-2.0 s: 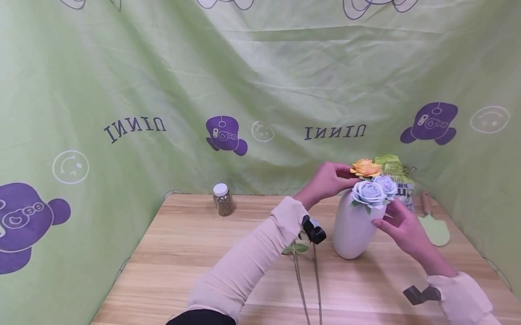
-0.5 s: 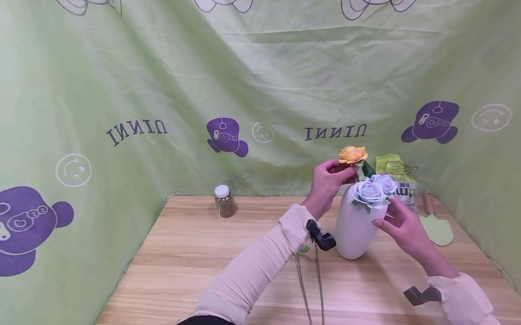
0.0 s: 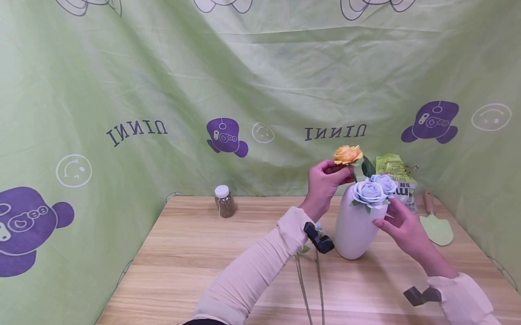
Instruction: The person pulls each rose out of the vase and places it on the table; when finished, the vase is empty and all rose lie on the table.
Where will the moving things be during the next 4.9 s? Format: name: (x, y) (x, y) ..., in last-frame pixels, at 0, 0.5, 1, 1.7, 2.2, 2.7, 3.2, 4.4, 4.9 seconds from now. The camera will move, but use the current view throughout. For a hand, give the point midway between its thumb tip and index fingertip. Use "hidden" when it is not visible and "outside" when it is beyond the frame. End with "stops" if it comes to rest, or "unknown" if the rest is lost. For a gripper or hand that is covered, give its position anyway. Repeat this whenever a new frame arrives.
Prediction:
orange rose: (348, 154) (343, 153) (332, 148) (314, 142) (303, 142) (296, 144) (291, 146) (259, 170) (250, 174)
left hand: (353, 166) (347, 164) (339, 158) (324, 151) (314, 149) (307, 150) (302, 151) (270, 170) (260, 176)

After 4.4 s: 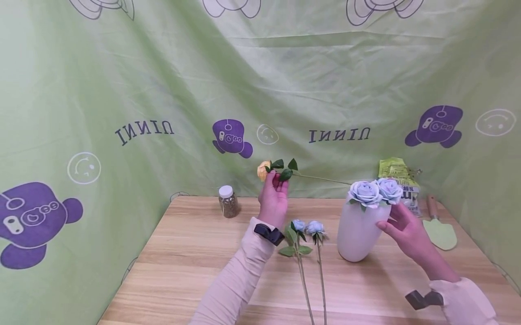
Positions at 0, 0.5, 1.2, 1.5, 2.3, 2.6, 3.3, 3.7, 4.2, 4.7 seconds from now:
orange rose: (264, 171) (255, 174) (253, 180) (255, 186) (267, 210) (272, 215) (277, 219) (278, 223) stops
left hand: (274, 171) (264, 177) (261, 185) (261, 192) (268, 223) (272, 227) (277, 233) (278, 237) (283, 239) (286, 238)

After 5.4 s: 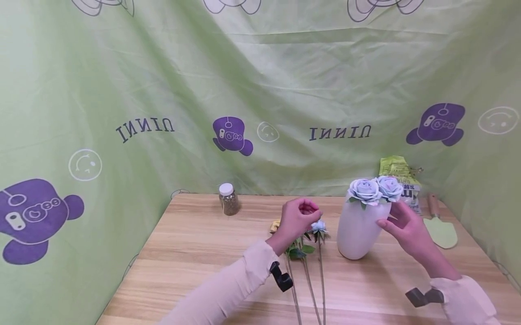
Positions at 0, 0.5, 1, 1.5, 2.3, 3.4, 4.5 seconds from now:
light blue rose: (364, 190) (364, 190) (367, 189) (370, 188) (360, 179) (355, 168) (355, 161)
left hand: (322, 212) (355, 197) (362, 194) (365, 194) (357, 186) (352, 176) (353, 169)

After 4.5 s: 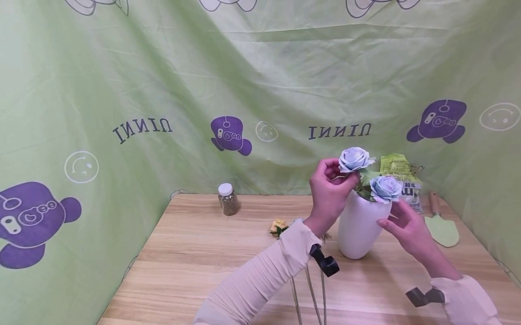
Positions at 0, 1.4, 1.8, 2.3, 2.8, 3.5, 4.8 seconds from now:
light blue rose: (355, 160) (324, 150) (321, 150) (312, 145) (301, 145) (301, 145) (267, 150)
left hand: (353, 169) (328, 157) (326, 156) (318, 151) (308, 151) (308, 150) (274, 154)

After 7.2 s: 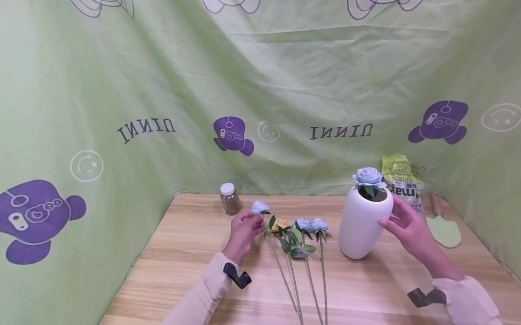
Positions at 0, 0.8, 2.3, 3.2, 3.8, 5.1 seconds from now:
light blue rose: (260, 208) (261, 222) (265, 226) stops
left hand: (259, 217) (260, 232) (264, 237) (262, 235) (318, 204) (368, 185)

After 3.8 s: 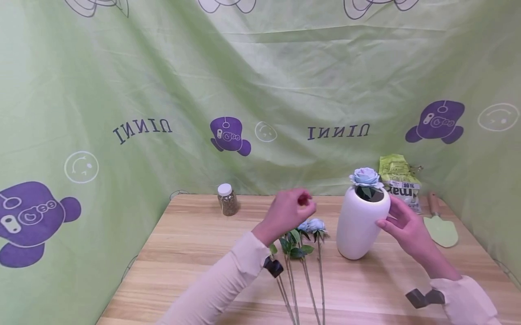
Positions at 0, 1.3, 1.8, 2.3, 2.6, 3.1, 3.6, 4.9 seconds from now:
light blue rose: (366, 177) (368, 176) (365, 168) (359, 168) (352, 165) (348, 162) (348, 160) (330, 151)
left hand: (315, 204) (365, 185) (365, 177) (358, 174) (354, 172) (351, 170) (350, 168) (335, 159)

